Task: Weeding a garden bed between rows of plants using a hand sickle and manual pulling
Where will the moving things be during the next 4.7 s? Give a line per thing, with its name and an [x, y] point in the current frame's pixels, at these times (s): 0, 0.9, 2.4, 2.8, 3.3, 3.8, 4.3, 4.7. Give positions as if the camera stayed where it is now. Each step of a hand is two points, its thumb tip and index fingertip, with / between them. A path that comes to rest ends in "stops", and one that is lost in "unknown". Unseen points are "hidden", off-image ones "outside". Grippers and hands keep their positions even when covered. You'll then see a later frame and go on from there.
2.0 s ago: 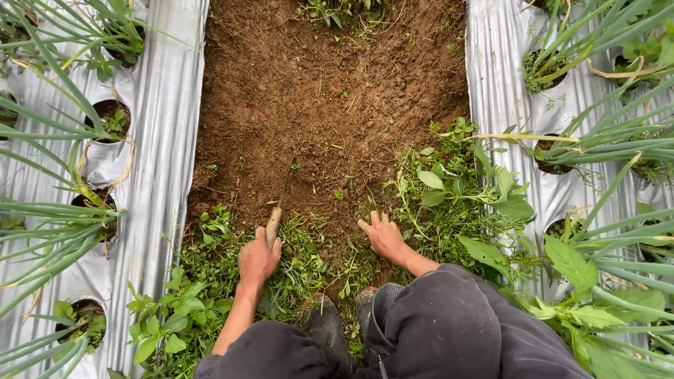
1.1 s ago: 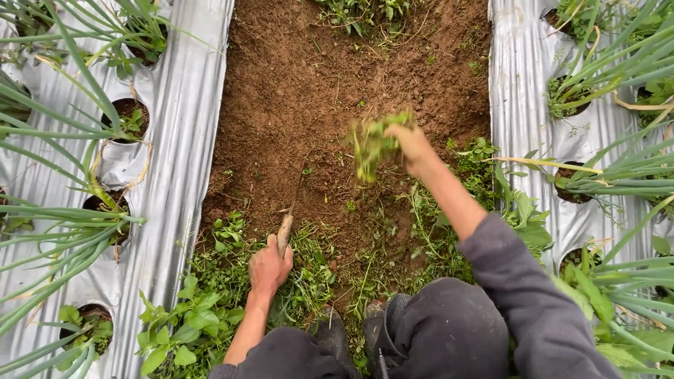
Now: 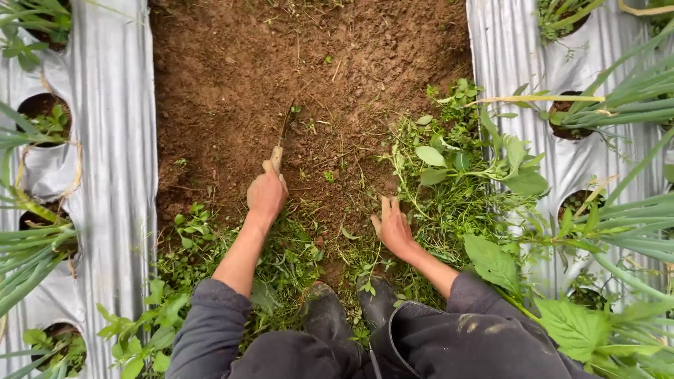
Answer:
hand sickle with wooden handle: [278, 152] [329, 199] [333, 184] [334, 183] [332, 186] [331, 187] [331, 184] [309, 184]
left hand: [284, 181]/[272, 169] [323, 239]/[314, 234] [325, 218]/[316, 216] [321, 215]/[317, 217] [324, 220]/[315, 220] [325, 219]/[316, 220] [325, 219]/[317, 220] [317, 201]/[311, 208]
right hand: [375, 219]/[378, 203] [379, 224]/[377, 222] [408, 154]/[417, 163] [455, 92]/[450, 88] [393, 168]/[400, 141] [413, 126]/[406, 131] [395, 168]/[395, 173] [399, 183]/[400, 178]

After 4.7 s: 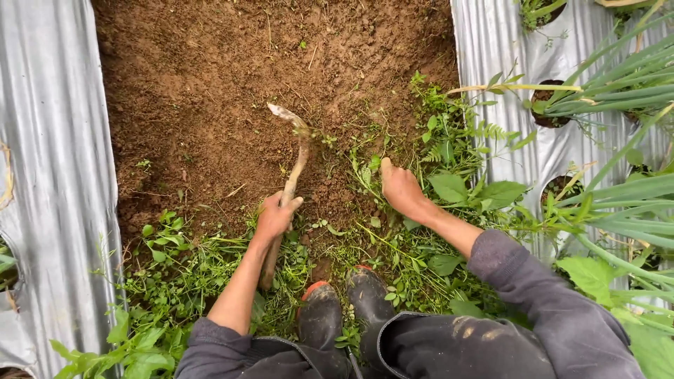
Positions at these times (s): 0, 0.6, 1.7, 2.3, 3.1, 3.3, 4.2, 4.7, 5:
hand sickle with wooden handle: [292, 183] [373, 172] [363, 173] [366, 189] [381, 145] [357, 170] [331, 149] [330, 186] [302, 135]
left hand: [302, 201]/[295, 208] [368, 180]/[370, 185] [357, 190]/[350, 206] [361, 206]/[352, 219] [377, 157]/[369, 172] [356, 185]/[347, 200] [324, 157]/[316, 166] [326, 189]/[311, 192] [300, 152]/[291, 159]
right hand: [385, 178]/[386, 173] [432, 185]/[434, 175] [437, 202]/[445, 190] [430, 205]/[441, 190] [429, 199]/[442, 198] [430, 205]/[438, 195] [425, 199]/[436, 198] [426, 204]/[420, 203] [430, 201]/[420, 180]

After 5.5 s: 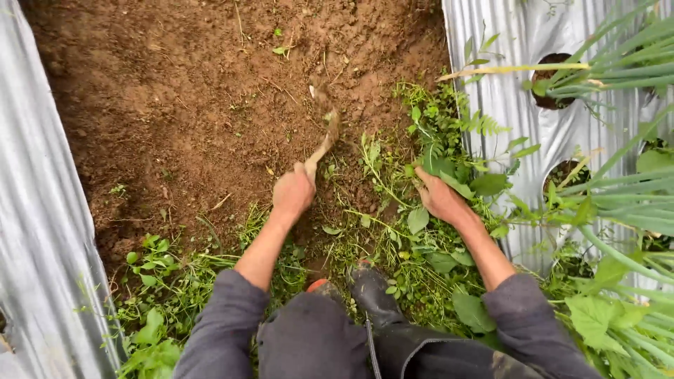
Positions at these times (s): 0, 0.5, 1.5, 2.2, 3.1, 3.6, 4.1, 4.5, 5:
hand sickle with wooden handle: [316, 156] [302, 150] [283, 175] [240, 58] [286, 183] [248, 184] stops
small clump of green weeds: hidden hidden hidden hidden [421, 169] [311, 188] [290, 172] stops
tuft of leafy weeds: [423, 107] [423, 107] [423, 107] [423, 107] [423, 107] [423, 107] [423, 107] [404, 102] [360, 174]
left hand: [311, 171]/[302, 176] [303, 179]/[300, 185] [285, 189]/[289, 197] [240, 83]/[229, 69] [285, 210]/[282, 194] [265, 194]/[247, 191] [258, 189]/[252, 198] stops
right hand: [416, 190]/[413, 168] [419, 190]/[416, 168] [415, 192]/[414, 178] [412, 194]/[413, 180] [416, 179]/[414, 182] [310, 217]/[323, 205] [405, 128]/[454, 89] [406, 111]/[406, 106] [363, 178]/[367, 181]

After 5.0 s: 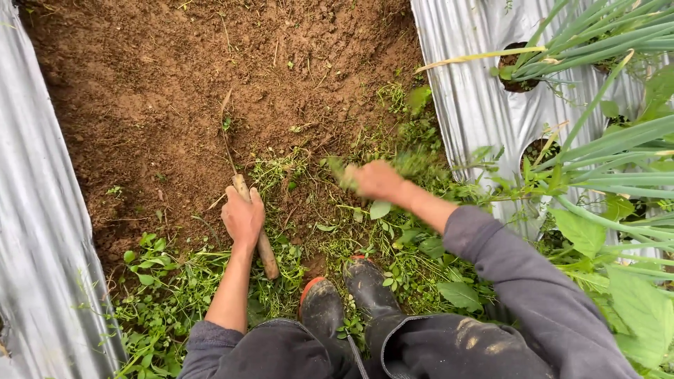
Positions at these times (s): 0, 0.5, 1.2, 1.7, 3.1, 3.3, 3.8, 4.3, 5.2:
hand sickle with wooden handle: [239, 181] [236, 181] [237, 184] [238, 182] [239, 181] [240, 180] [239, 181] [293, 158] [372, 193]
tuft of leafy weeds: [348, 173] [229, 151] hidden hidden hidden hidden hidden hidden hidden
left hand: [254, 190]/[246, 197] [253, 191]/[245, 200] [251, 190]/[246, 200] [251, 189]/[246, 199] [255, 192]/[246, 198] [256, 191]/[247, 197] [254, 191]/[246, 197] [296, 179]/[293, 179] [368, 206]/[359, 224]
right hand: [351, 176]/[355, 179] [257, 184]/[263, 173] [386, 103]/[383, 118] [404, 76]/[406, 75] [421, 119]/[430, 106] [398, 149]/[403, 163] [419, 132]/[413, 123] [399, 200]/[399, 201] [433, 226]/[429, 205]

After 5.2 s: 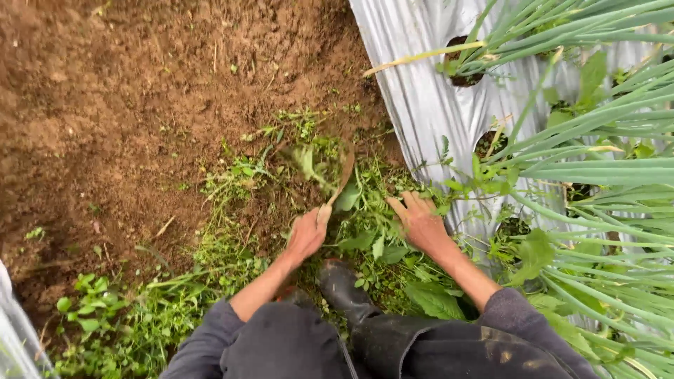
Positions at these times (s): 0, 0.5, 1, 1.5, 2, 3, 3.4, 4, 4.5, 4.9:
hand sickle with wooden handle: [335, 196] [357, 187] [362, 181] [347, 166] [355, 165] [359, 179] [359, 177] [360, 174] [356, 169] [349, 183]
left hand: [331, 210]/[326, 229] [345, 206]/[338, 228] [352, 191]/[347, 215] [342, 182]/[340, 201] [353, 181]/[339, 189] [351, 195]/[348, 203] [355, 192]/[355, 202] [357, 193]/[354, 204] [353, 186]/[354, 198] [346, 200]/[349, 212]

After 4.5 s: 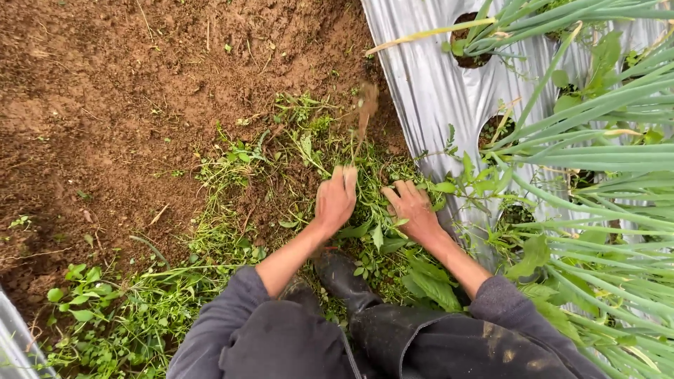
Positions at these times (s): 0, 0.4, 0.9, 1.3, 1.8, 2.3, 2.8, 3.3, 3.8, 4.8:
hand sickle with wooden handle: [355, 156] [348, 170] [356, 164] [331, 176] [307, 135] [319, 137] [227, 140] [220, 158] [310, 193] [320, 187]
fern-like weed sprig: hidden hidden hidden hidden hidden [407, 179] [270, 224] [245, 161] stops
left hand: [352, 173]/[352, 186] [345, 187]/[348, 200] [352, 178]/[352, 189] [331, 188]/[333, 199] [307, 148]/[300, 149] [316, 158]/[310, 148] [237, 161]/[234, 167] [232, 185]/[230, 181] [300, 208]/[294, 221] [311, 200]/[311, 213]
right hand: [392, 205]/[388, 194] [394, 207]/[388, 197] [393, 206]/[388, 194] [394, 207]/[388, 194] [395, 205]/[389, 193] [394, 203]/[390, 195] [288, 217]/[291, 222] [319, 186]/[314, 152] [364, 197]/[365, 157] [357, 197]/[359, 168]

